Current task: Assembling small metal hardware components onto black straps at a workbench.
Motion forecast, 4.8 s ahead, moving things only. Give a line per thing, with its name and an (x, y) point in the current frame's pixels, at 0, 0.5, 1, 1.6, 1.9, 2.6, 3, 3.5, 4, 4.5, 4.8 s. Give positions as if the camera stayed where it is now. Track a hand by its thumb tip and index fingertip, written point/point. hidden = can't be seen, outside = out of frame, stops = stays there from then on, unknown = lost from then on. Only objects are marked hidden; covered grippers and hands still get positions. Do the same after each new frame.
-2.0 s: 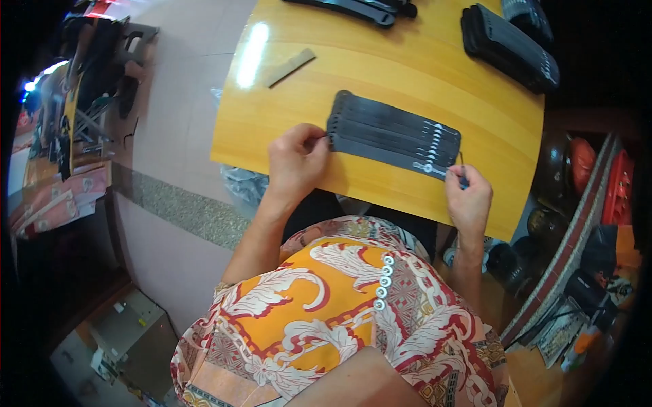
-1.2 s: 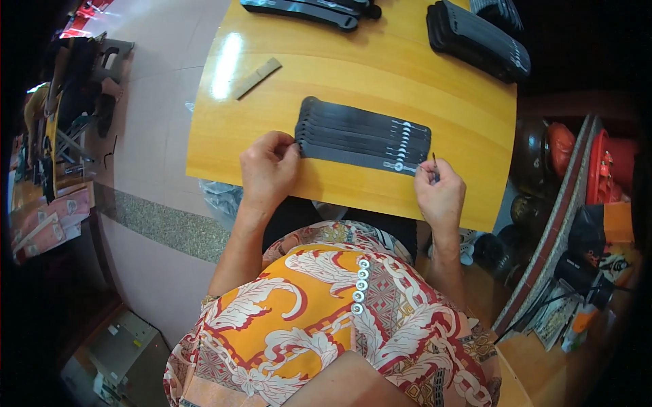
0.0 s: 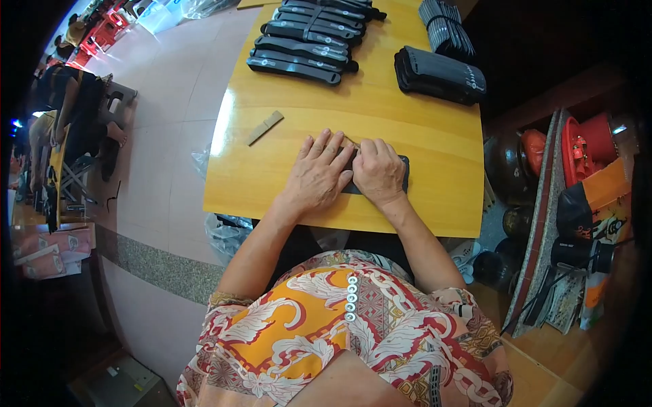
sheet of overlapped black straps: (354, 175) (354, 175) (354, 175) (354, 175) (351, 170) (339, 175) (255, 146) (367, 173) (454, 106) (453, 63) (450, 65)
thin metal pick tool: (354, 143) (423, 141) (386, 148) (413, 153) (420, 152) (410, 148) (488, 94) (445, 152) (507, 134) (494, 85) (492, 86)
left hand: (347, 174)/(348, 145) (328, 155)/(324, 126) (336, 172)/(329, 139) (264, 166)/(272, 155) (258, 169)/(269, 157) (266, 169)/(276, 161) (264, 167)/(276, 157) (303, 173)/(311, 163) (385, 94)/(395, 84) (406, 53)/(402, 42) (408, 57)/(401, 46)
right hand: (364, 154)/(368, 153) (405, 138)/(403, 135) (391, 154)/(392, 152) (405, 162)/(415, 158) (406, 159)/(414, 162) (407, 152)/(413, 158) (453, 90)/(451, 96) (435, 153)/(433, 158) (498, 131)/(490, 139) (481, 83)/(483, 84) (479, 84)/(481, 85)

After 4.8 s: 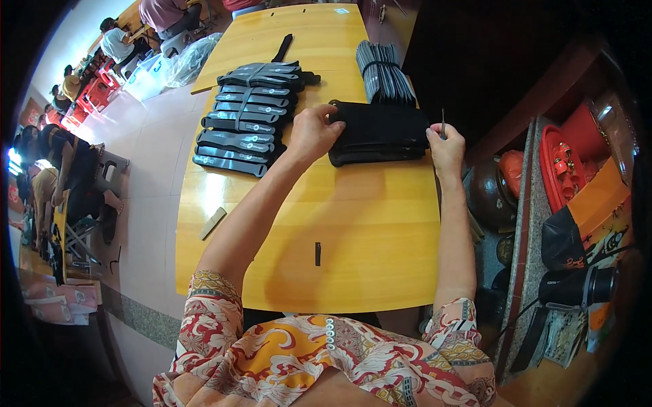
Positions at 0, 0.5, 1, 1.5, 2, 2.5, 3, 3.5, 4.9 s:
sheet of overlapped black straps: (379, 124) (380, 128) (378, 127) (377, 129) (369, 131) (363, 135) stops
thin metal pick tool: (443, 126) (439, 129) (440, 124) (434, 131) (403, 112) (411, 116) hidden hidden hidden
left hand: (339, 125)/(332, 112) (342, 132)/(333, 119) (338, 132)/(330, 118) (338, 134)/(329, 120) (337, 139)/(343, 111) (348, 144)/(351, 120) (249, 202)/(243, 187) (246, 167)/(235, 151) (251, 164)/(230, 141)
right hand: (428, 129)/(431, 129) (425, 134)/(427, 131) (427, 130)/(430, 130) (422, 138)/(424, 143) (406, 117)/(408, 112) (408, 121)/(410, 115) (365, 124)/(364, 113) (219, 142)/(227, 131) (224, 132)/(234, 124)

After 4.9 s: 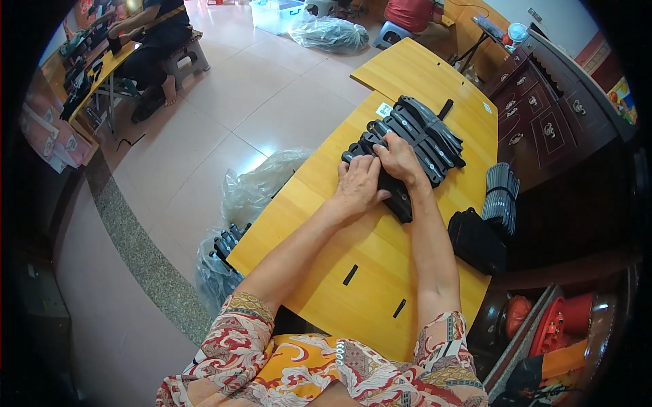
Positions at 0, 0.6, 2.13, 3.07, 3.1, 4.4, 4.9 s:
thin metal pick tool: hidden hidden (365, 324) (364, 338) (364, 338) (436, 315) (366, 328)
small stack of black straps: (392, 193) hidden (375, 319) (350, 337) (350, 337) (368, 324) (354, 323)
black strap with white logo: hidden hidden hidden hidden hidden (394, 317) (432, 313)
left hand: (384, 194)/(380, 160) (381, 193)/(376, 165) (343, 324)/(353, 310) (351, 346)/(356, 338) (351, 347)/(357, 339) (334, 313)/(338, 302) (345, 322)/(351, 318)
right hand: (376, 145)/(386, 145) (441, 132)/(445, 133) (362, 325)/(363, 319) (363, 345)/(364, 339) (363, 345)/(364, 340) (413, 313)/(409, 316) (348, 335)/(358, 323)

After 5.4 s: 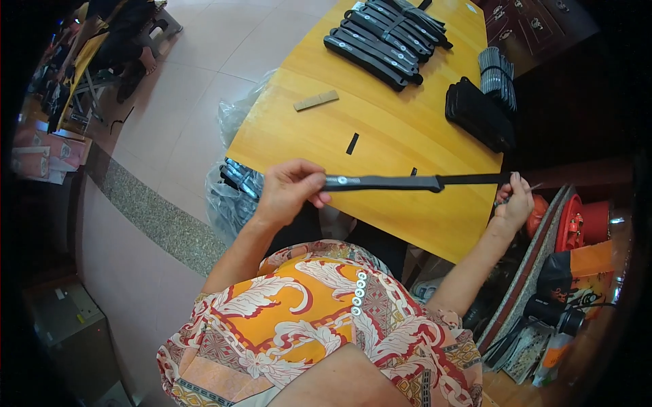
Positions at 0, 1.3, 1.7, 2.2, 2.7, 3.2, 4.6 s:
thin metal pick tool: (525, 191) (425, 138) (443, 123) (372, 177) (370, 188) (359, 201) (371, 182)
small stack of black straps: (379, 183) (370, 189) (373, 175) (348, 175) (356, 189) stops
black strap with white logo: (474, 179) (372, 116) (402, 110) stops
left hand: (322, 176)/(324, 173) (323, 182)/(328, 176) (332, 171)/(333, 156) (341, 184)/(344, 165) (358, 200)/(361, 181) (360, 200)/(363, 185) (359, 198)/(359, 188)
right hand: (516, 170)/(513, 172) (402, 138)/(406, 133) (434, 123)/(440, 120) (365, 176)/(359, 167) (371, 191)/(372, 184) (369, 201)/(374, 193) (371, 188)/(375, 185)

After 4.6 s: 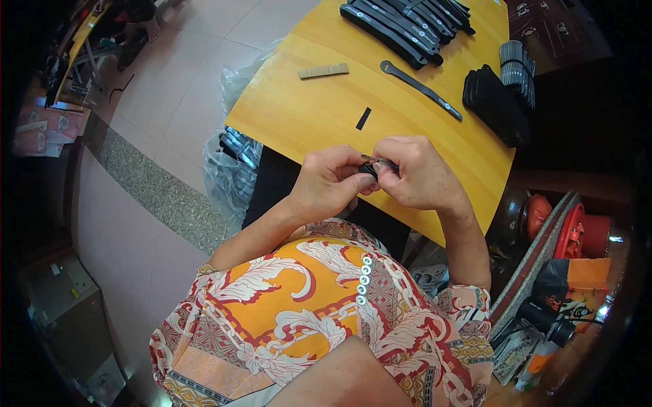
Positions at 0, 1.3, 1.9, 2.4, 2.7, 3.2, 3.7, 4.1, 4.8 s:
thin metal pick tool: (385, 163) (435, 151) (413, 180) (387, 172) (388, 177) (456, 148) (502, 129) (471, 125) (446, 160)
small stack of black straps: (369, 170) (393, 174) (399, 201) (371, 177) (376, 189) (383, 189) (282, 83) (301, 95) (389, 176)
black strap with white logo: hidden hidden (388, 181) (414, 178) (429, 175) (453, 172) (438, 107) (413, 101) (415, 101)
left hand: (369, 178)/(371, 168) (353, 164)/(362, 147) (358, 176)/(369, 159) (363, 176)/(360, 151) (358, 178)/(362, 151) (330, 177)/(346, 179) (261, 132)/(278, 106) (293, 143)/(304, 119) (352, 166)/(360, 165)
right hand: (384, 169)/(388, 166) (417, 155)/(414, 136) (404, 195)/(392, 172) (380, 183)/(365, 147) (383, 187)/(376, 173) (496, 158)/(494, 159) (485, 124)/(484, 124) (458, 118)/(455, 121) (430, 159)/(428, 154)

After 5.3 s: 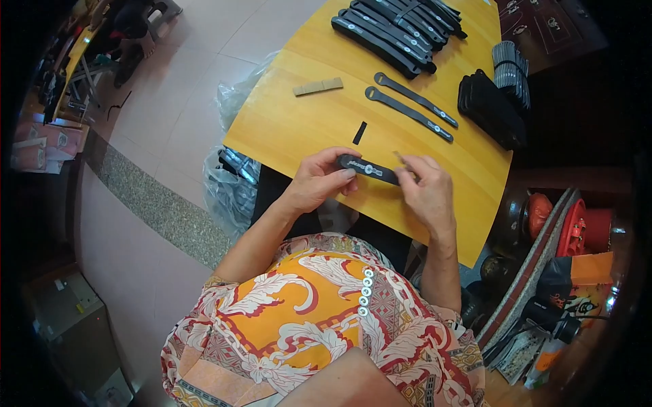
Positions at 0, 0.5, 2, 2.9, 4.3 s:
thin metal pick tool: (407, 168) (366, 158) (388, 151) (378, 183) (479, 151)
small stack of black straps: (379, 172) (353, 163) (364, 169) (368, 180) (354, 183)
left hand: (350, 175)/(359, 159) (356, 173)/(363, 152) (367, 177)/(372, 169) (371, 174)/(375, 174) (302, 167)/(307, 167)
right hand: (403, 172)/(405, 164) (360, 161)/(355, 149) (376, 164)/(377, 166) (381, 185)/(364, 168) (472, 138)/(471, 135)

